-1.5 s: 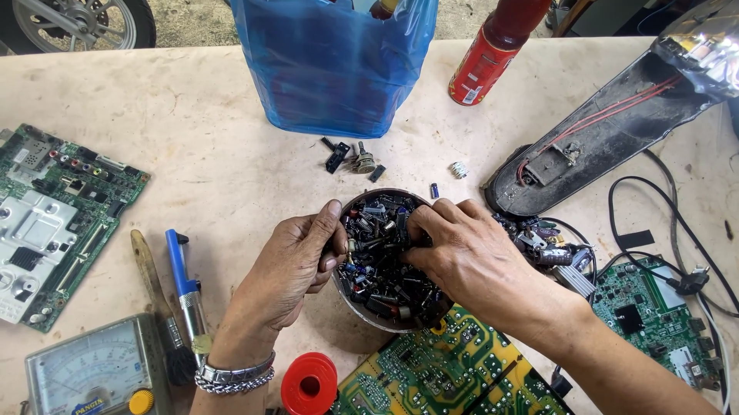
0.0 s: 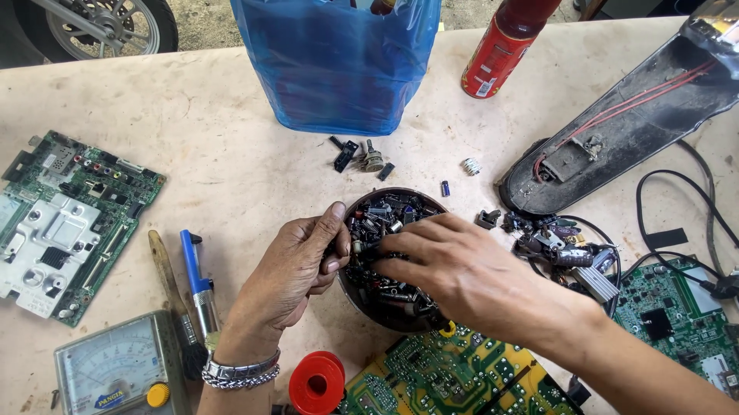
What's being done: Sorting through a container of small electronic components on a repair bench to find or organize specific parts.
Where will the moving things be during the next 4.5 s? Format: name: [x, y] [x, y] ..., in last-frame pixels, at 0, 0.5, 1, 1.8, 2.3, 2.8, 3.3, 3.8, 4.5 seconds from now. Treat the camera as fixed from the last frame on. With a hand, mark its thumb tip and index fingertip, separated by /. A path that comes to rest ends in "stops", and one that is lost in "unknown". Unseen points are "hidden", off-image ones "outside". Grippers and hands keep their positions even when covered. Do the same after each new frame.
left hand: [341, 207]/[345, 253] [339, 205]/[342, 252] [328, 194]/[349, 247] [336, 200]/[344, 247] [340, 206]/[348, 254] [336, 204]/[343, 251] [342, 209]/[349, 254] stops
right hand: [413, 277]/[375, 268] [371, 284]/[369, 271] [367, 254]/[370, 249] [426, 268]/[412, 265] [454, 294]/[410, 285] [405, 333]/[416, 326] [449, 273]/[437, 274] [450, 267]/[438, 270] [403, 301]/[404, 290]

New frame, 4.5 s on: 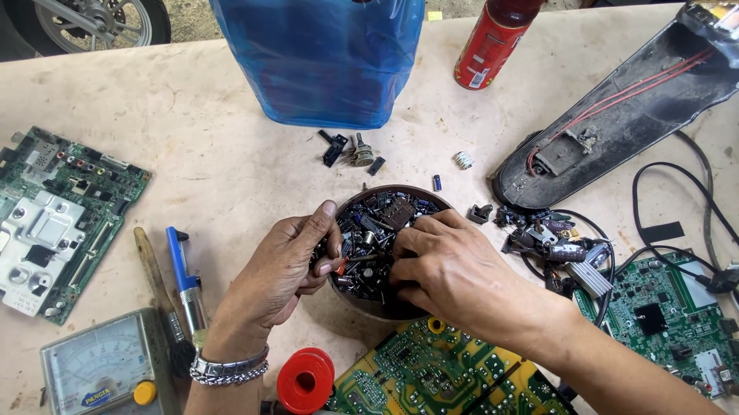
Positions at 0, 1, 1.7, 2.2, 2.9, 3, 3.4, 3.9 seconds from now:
left hand: [331, 206]/[337, 253] [329, 204]/[333, 254] [332, 205]/[338, 252] [333, 205]/[339, 252] [328, 195]/[331, 243] stops
right hand: [395, 299]/[396, 287] [396, 280]/[387, 285] [411, 246]/[388, 238] [388, 255]/[404, 254] [369, 236]/[352, 231] [387, 274]/[335, 255] [452, 278]/[417, 276] [366, 257]/[366, 245]

